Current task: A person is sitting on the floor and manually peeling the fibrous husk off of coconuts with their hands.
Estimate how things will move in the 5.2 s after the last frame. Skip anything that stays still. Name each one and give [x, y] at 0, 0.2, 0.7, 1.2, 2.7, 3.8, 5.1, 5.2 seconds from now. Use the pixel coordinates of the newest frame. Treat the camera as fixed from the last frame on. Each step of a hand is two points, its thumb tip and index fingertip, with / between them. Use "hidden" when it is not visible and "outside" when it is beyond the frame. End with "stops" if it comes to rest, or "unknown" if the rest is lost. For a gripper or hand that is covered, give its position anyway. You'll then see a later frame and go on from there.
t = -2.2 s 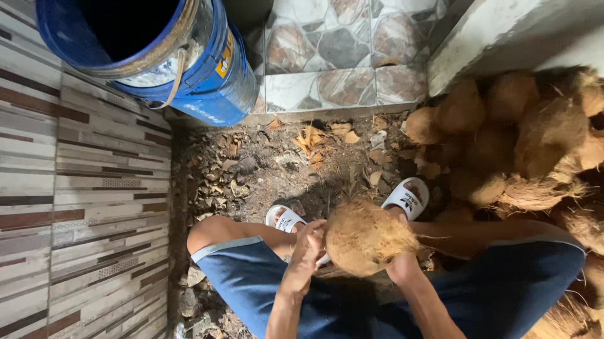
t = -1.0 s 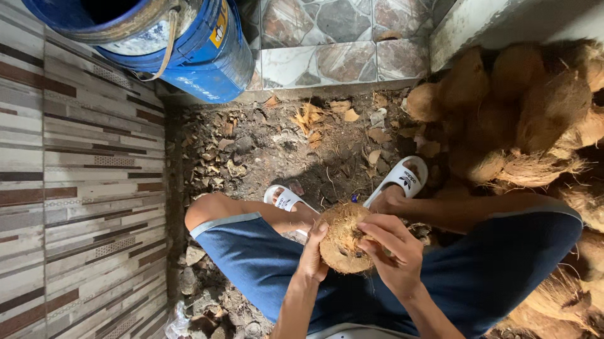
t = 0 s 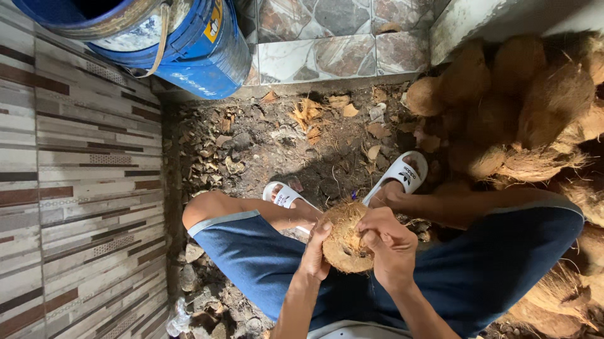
brown coconut: [350, 237] [350, 237] [354, 236] [352, 237] [357, 223] [352, 220] [348, 222] [346, 221]
left hand: [331, 231]/[339, 216] [331, 230]/[340, 217] [335, 229]/[338, 213] [316, 215]/[348, 219] [330, 217]/[350, 215] [325, 217]/[347, 213] [317, 218]/[343, 211] [315, 218]/[343, 210]
right hand: [368, 240]/[362, 234] [368, 230]/[365, 229] [381, 219]/[376, 224] [389, 235]/[387, 249] [358, 241]/[351, 232] [365, 237]/[360, 235] [368, 229]/[364, 241] [363, 228]/[367, 237]

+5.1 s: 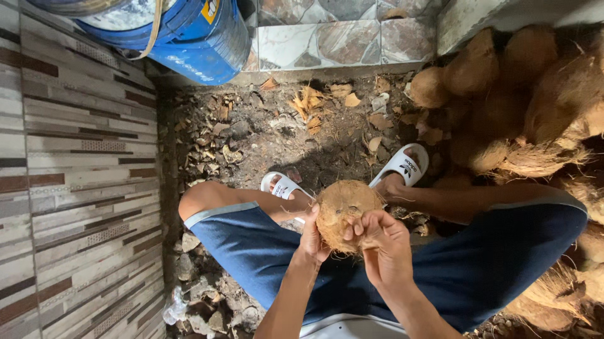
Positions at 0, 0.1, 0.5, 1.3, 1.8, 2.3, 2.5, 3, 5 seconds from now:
brown coconut: [348, 216] [347, 215] [348, 215] [351, 213] [351, 213] [352, 200] [346, 212] [347, 204] hidden
tuft of coconut husk fiber: hidden hidden hidden hidden hidden hidden hidden [391, 197] [306, 96]
left hand: [317, 211]/[343, 204] [315, 211]/[343, 203] [318, 209]/[347, 202] [320, 213]/[349, 199] [321, 213]/[347, 205] [324, 202]/[337, 196] [317, 212]/[343, 201] [317, 191]/[341, 190] unknown
right hand: [370, 224]/[366, 235] [365, 222]/[369, 232] [360, 258]/[348, 236] [384, 216]/[381, 226] [372, 237]/[353, 243] [376, 228]/[374, 219] [411, 210]/[392, 233] [413, 183]/[392, 197] [303, 113]/[318, 84]

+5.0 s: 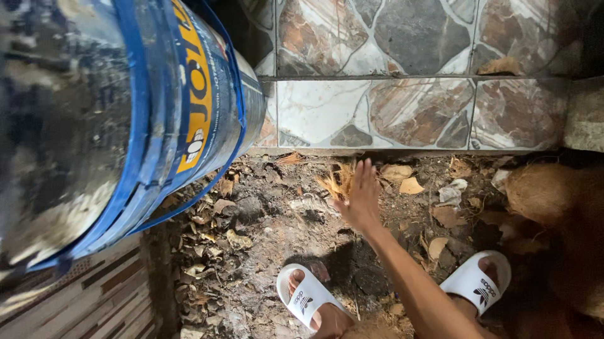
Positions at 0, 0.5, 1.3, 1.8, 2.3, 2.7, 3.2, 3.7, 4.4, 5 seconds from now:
tuft of coconut husk fiber: [342, 181] [338, 182] [347, 197] stops
right hand: [335, 204]/[360, 165] [332, 215]/[349, 166] outside outside outside outside outside outside outside outside

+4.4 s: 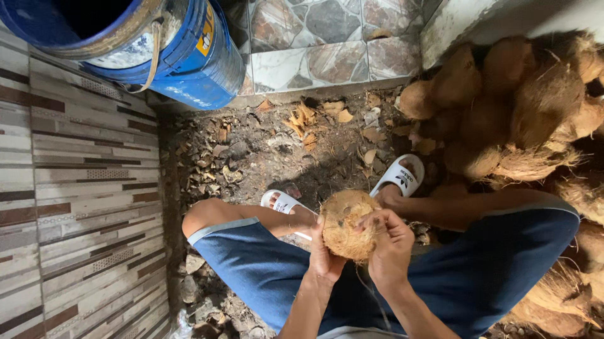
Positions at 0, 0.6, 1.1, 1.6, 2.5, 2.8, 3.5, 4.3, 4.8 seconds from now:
small tuft of coconut husk fiber: hidden hidden hidden hidden hidden hidden hidden [400, 199] [370, 182]
left hand: [321, 223]/[347, 213] [323, 215]/[343, 215] [319, 219]/[343, 210] [318, 217]/[344, 207] [315, 224]/[340, 212] [317, 224]/[344, 213] [315, 225]/[342, 212] [314, 225]/[334, 213] [316, 223]/[322, 205]
right hand: [377, 219]/[365, 233] [366, 248]/[350, 252] [362, 241]/[352, 254] [363, 238]/[353, 246] [360, 263]/[350, 250] [354, 261]/[349, 255] [380, 220]/[367, 225] [409, 206]/[401, 210] [383, 199]/[383, 193]

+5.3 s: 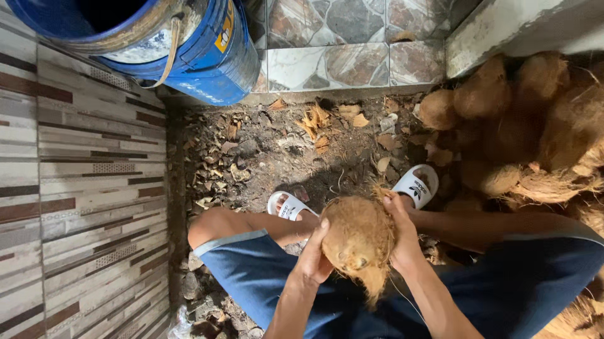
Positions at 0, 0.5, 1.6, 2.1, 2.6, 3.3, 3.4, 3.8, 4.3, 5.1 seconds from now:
brown coconut: [357, 236] [345, 223] hidden hidden [344, 231] [363, 225] [365, 227] [366, 261] [354, 252] [359, 254]
small tuft of coconut husk fiber: [380, 193] [339, 168] [313, 104] [313, 109] stops
left hand: [326, 227]/[347, 215] [310, 216]/[335, 208] [284, 216]/[286, 220] [303, 223]/[301, 237] [304, 205]/[309, 206] [294, 229]/[325, 213] [292, 229]/[328, 219] [333, 255]/[351, 234] [335, 251]/[340, 222] [341, 249]/[339, 225]
right hand: [385, 205]/[377, 200] [344, 173]/[347, 181] [311, 120]/[320, 98] [314, 134]/[320, 105] [364, 160]/[364, 149] [378, 251]/[383, 194] [383, 255]/[382, 196] [381, 264]/[380, 202] [374, 230]/[372, 211] [388, 234]/[371, 225]

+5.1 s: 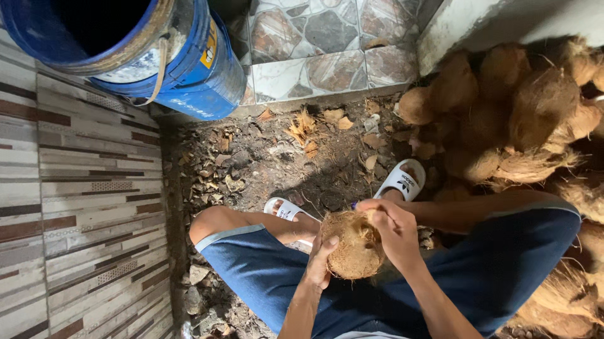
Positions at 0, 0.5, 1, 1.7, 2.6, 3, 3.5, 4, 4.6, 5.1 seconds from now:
brown coconut: [353, 245] [355, 250] [353, 247] [355, 251] [351, 259] [349, 236] [345, 242] stops
strip of coconut husk: [370, 215] hidden hidden [369, 221] [367, 222] [404, 206] [400, 213] [398, 219] [405, 214] [437, 202]
left hand: [336, 243]/[334, 223] [341, 248]/[340, 227] [335, 245]/[337, 225] [326, 245]/[346, 239] [322, 237]/[353, 239] [301, 225]/[339, 213] [312, 231]/[343, 223] [311, 234]/[341, 229] [309, 236]/[342, 227] [307, 238]/[339, 223]
right hand: [374, 219]/[360, 214] [392, 204]/[389, 225] [381, 215]/[372, 234] [377, 222]/[354, 221] [372, 231]/[359, 227] [409, 203]/[396, 214] [414, 197]/[397, 215] [409, 205]/[392, 223] [419, 212]/[398, 221] [424, 205]/[418, 232]

